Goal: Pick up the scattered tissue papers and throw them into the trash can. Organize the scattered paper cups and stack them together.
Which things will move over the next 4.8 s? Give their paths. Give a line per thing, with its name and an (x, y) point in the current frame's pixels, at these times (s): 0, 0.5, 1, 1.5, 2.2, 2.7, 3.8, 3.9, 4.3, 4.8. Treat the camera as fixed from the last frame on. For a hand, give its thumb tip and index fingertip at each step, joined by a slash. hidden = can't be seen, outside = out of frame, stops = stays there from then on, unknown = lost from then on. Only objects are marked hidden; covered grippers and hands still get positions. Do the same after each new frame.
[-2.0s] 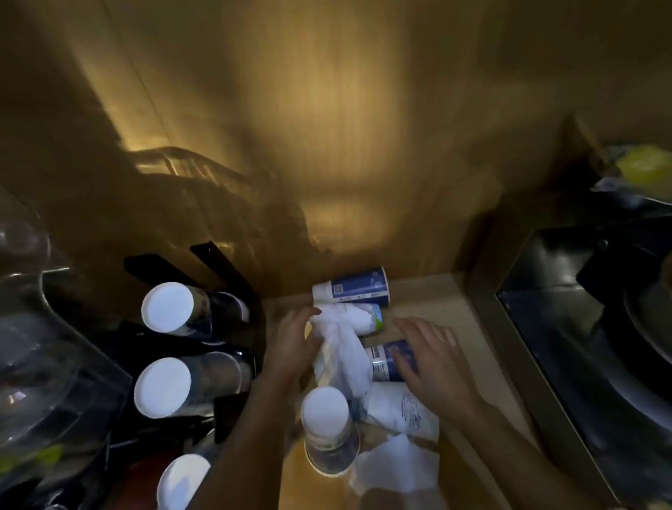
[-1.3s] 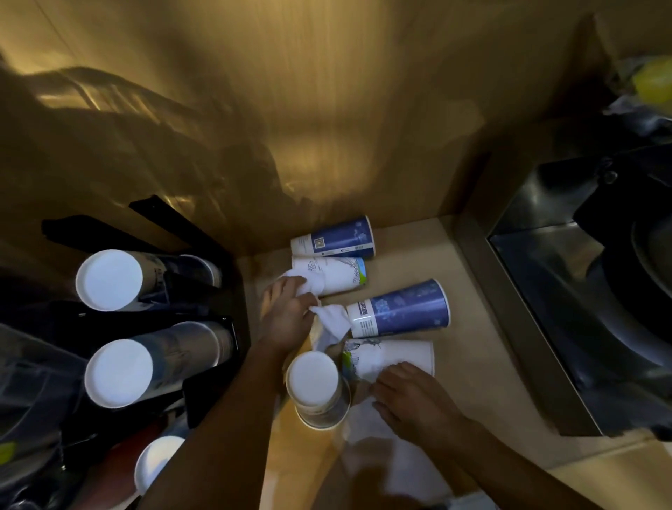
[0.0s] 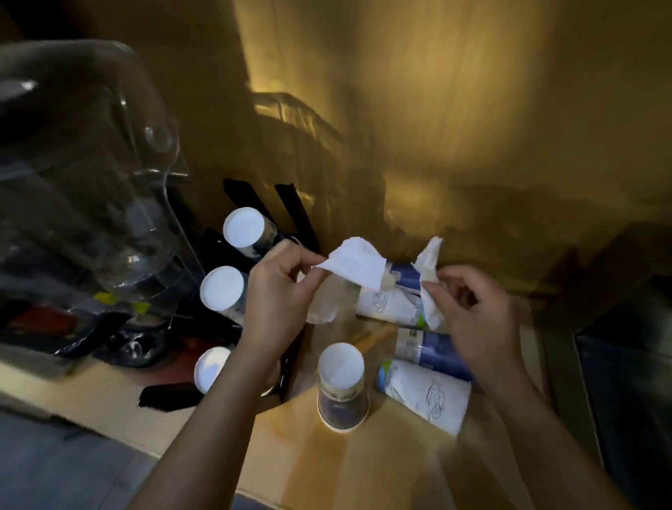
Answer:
white tissue paper: (352, 268) (131, 392) outside outside outside outside hidden hidden hidden hidden
white tissue paper: (428, 279) (257, 333) outside outside outside outside hidden hidden hidden hidden
left hand: (324, 263)/(327, 266) (71, 409)/(60, 408) outside outside outside outside (355, 265)/(348, 246) (366, 266)/(360, 248) (369, 265)/(370, 253) (384, 300)/(386, 285)
right hand: (424, 285)/(428, 283) (251, 350)/(250, 345) outside outside outside outside/(19, 485) (413, 273)/(411, 239) (425, 279)/(422, 247) (432, 293)/(433, 276) (406, 377)/(410, 358)

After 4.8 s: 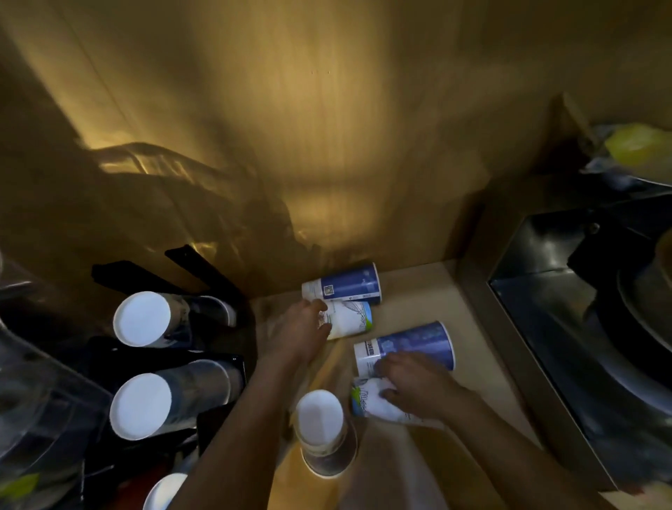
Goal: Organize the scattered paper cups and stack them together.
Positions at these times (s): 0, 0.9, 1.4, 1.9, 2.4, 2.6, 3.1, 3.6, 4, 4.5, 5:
white printed paper cup: (346, 319) (335, 308) (311, 181) (412, 366) (400, 404) (405, 413) (408, 405) hidden hidden hidden hidden
white printed paper cup: (378, 401) (377, 404) (382, 388) (454, 404) (468, 377) (473, 367) (468, 360) (424, 400) stops
blue and white paper cup: (343, 286) (343, 286) (343, 286) (343, 286) (343, 286) (343, 286) (343, 286) (343, 286) (343, 286) (343, 286) (362, 275)
blue and white paper cup: (407, 347) (407, 347) (407, 347) (407, 347) (407, 347) (407, 347) (407, 347) (407, 347) (407, 347) (407, 347) (394, 354)
left hand: (329, 322)/(324, 305) (323, 319)/(308, 296) (361, 231)/(288, 195) (451, 409)/(403, 353) (436, 431)/(399, 384) (440, 427)/(407, 398) (438, 434)/(404, 384) (441, 435)/(411, 384) (440, 422)/(415, 385) (400, 344)/(398, 331) (355, 283)/(342, 264)
right hand: (378, 387)/(374, 367) (388, 421)/(373, 367) (387, 409)/(377, 348) (426, 348)/(427, 321) (452, 382)/(481, 318) (459, 370)/(492, 310) (457, 383)/(507, 330) (427, 422)/(435, 374) (430, 433)/(436, 385) (437, 354)/(441, 326) (389, 344)/(381, 315)

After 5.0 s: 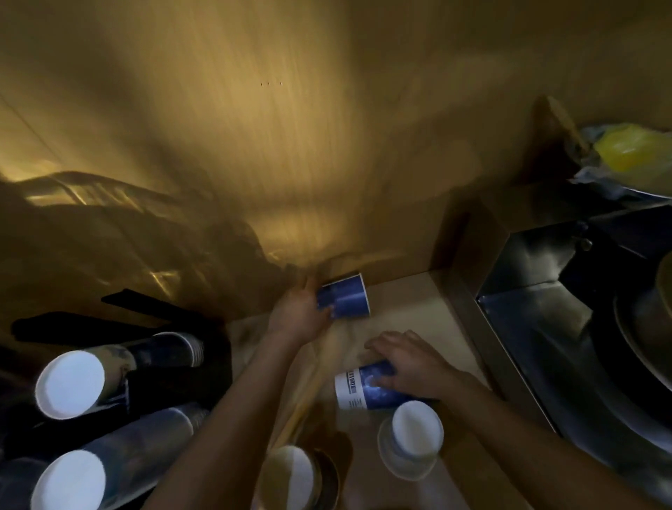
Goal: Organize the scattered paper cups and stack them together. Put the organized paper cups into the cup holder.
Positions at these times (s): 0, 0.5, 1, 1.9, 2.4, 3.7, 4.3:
blue and white paper cup: (340, 298) (338, 298) (337, 300) (332, 329) (330, 329) hidden hidden
blue and white paper cup: (376, 386) (363, 356) (369, 358) (390, 313) (350, 241) (335, 326) (320, 399)
left hand: (332, 308)/(318, 286) (325, 319)/(312, 287) (325, 326)/(304, 293) (342, 337)/(327, 289) (343, 336)/(322, 296) (327, 346)/(311, 318) (295, 353)/(284, 337)
right hand: (370, 374)/(362, 341) (371, 396)/(356, 353) (375, 394)/(358, 351) (393, 332)/(410, 286) (379, 284)/(421, 229) (341, 345)/(346, 302) (319, 324)/(320, 299)

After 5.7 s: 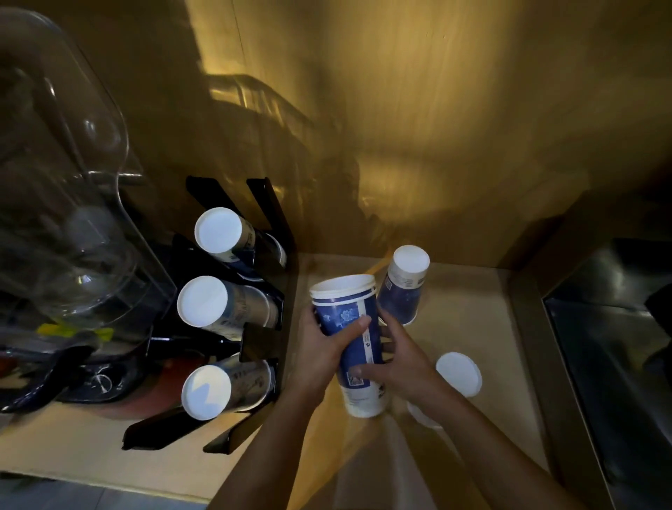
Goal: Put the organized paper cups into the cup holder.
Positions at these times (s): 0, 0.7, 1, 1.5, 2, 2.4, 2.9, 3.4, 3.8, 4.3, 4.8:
stack of blue and white paper cups: (352, 344) (369, 286) (365, 332) (366, 343) (371, 365) (354, 364) (371, 360) (396, 346) (385, 373) (371, 404) (384, 335)
white printed paper cup: hidden (372, 247) (375, 259) (395, 258) (392, 262) (472, 256) (479, 362) (433, 390) stops
left hand: (370, 325)/(338, 298) (411, 306)/(355, 234) (408, 315)/(367, 255) (403, 326)/(369, 264) (408, 331)/(381, 277) (394, 339)/(359, 283) (410, 341)/(362, 282) (428, 377)/(399, 309) (429, 378)/(401, 307) (384, 376)/(393, 327) (420, 369)/(381, 292)
right hand: (349, 370)/(367, 306) (392, 268)/(379, 271) (390, 263)/(387, 277) (428, 237)/(419, 242) (423, 305)/(393, 241) (465, 296)/(514, 249) (439, 396)/(495, 353) (470, 350)/(472, 336) (410, 336)/(397, 341) (434, 314)/(423, 324) (397, 323)/(389, 328)

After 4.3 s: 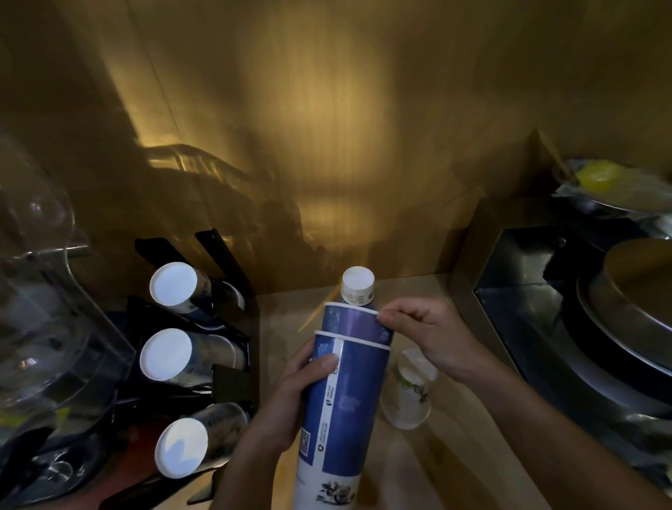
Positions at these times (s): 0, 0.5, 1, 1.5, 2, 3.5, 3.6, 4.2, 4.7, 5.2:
stack of blue and white paper cups: (342, 408) (344, 345) (332, 383) (328, 288) (226, 221) (183, 276) (184, 285) stops
white printed paper cup: (408, 388) (408, 388) (408, 388) (408, 388) (408, 388) (408, 388) (408, 388) (408, 388) (405, 398) (357, 348)
left hand: (344, 372)/(349, 335) (378, 366)/(333, 307) (303, 305)/(306, 298) (269, 277)/(281, 264) (144, 239)/(194, 239) (180, 277)/(152, 253) (198, 261)/(167, 238) (376, 333)/(379, 329) (384, 382)/(398, 398) (330, 351)/(344, 357)
right hand: (377, 314)/(369, 322) (351, 330)/(345, 337) (356, 350)/(324, 297) (299, 342)/(317, 274) (221, 287)/(237, 220) (201, 287)/(206, 259) (218, 280)/(221, 255) (398, 356)/(412, 304) (395, 395)/(412, 351) (345, 343)/(358, 288)

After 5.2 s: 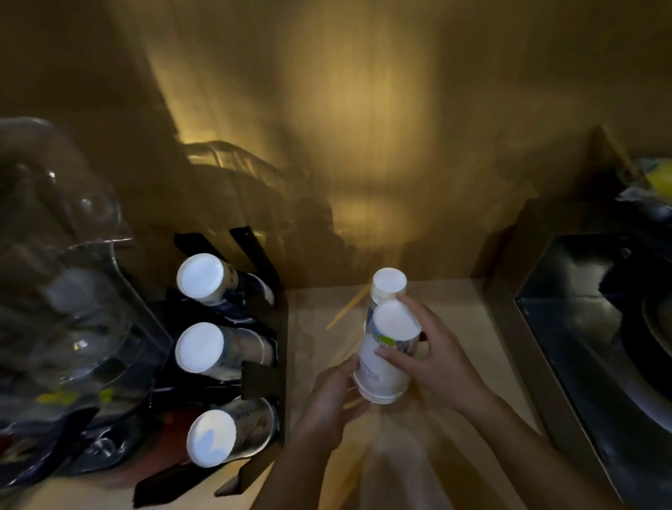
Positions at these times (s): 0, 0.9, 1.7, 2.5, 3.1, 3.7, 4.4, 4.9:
blue and white paper cup: (386, 289) (386, 289) (386, 289) (391, 302) (387, 319) (354, 235) (183, 201) (174, 241)
white printed paper cup: (386, 352) (195, 311) (220, 343) (215, 352) stops
left hand: (359, 354)/(372, 361) (145, 324)/(191, 320) (225, 327)/(193, 295) (386, 290)/(382, 279) (368, 321)/(383, 331) (325, 267)/(343, 271) (164, 258)/(196, 255) (156, 262)/(175, 250)
right hand: (375, 350)/(391, 293) (153, 335)/(157, 245) (222, 339)/(197, 295) (385, 292)/(399, 254) (381, 312)/(391, 282) (358, 233)/(368, 183) (156, 191)/(170, 113) (162, 258)/(159, 187)

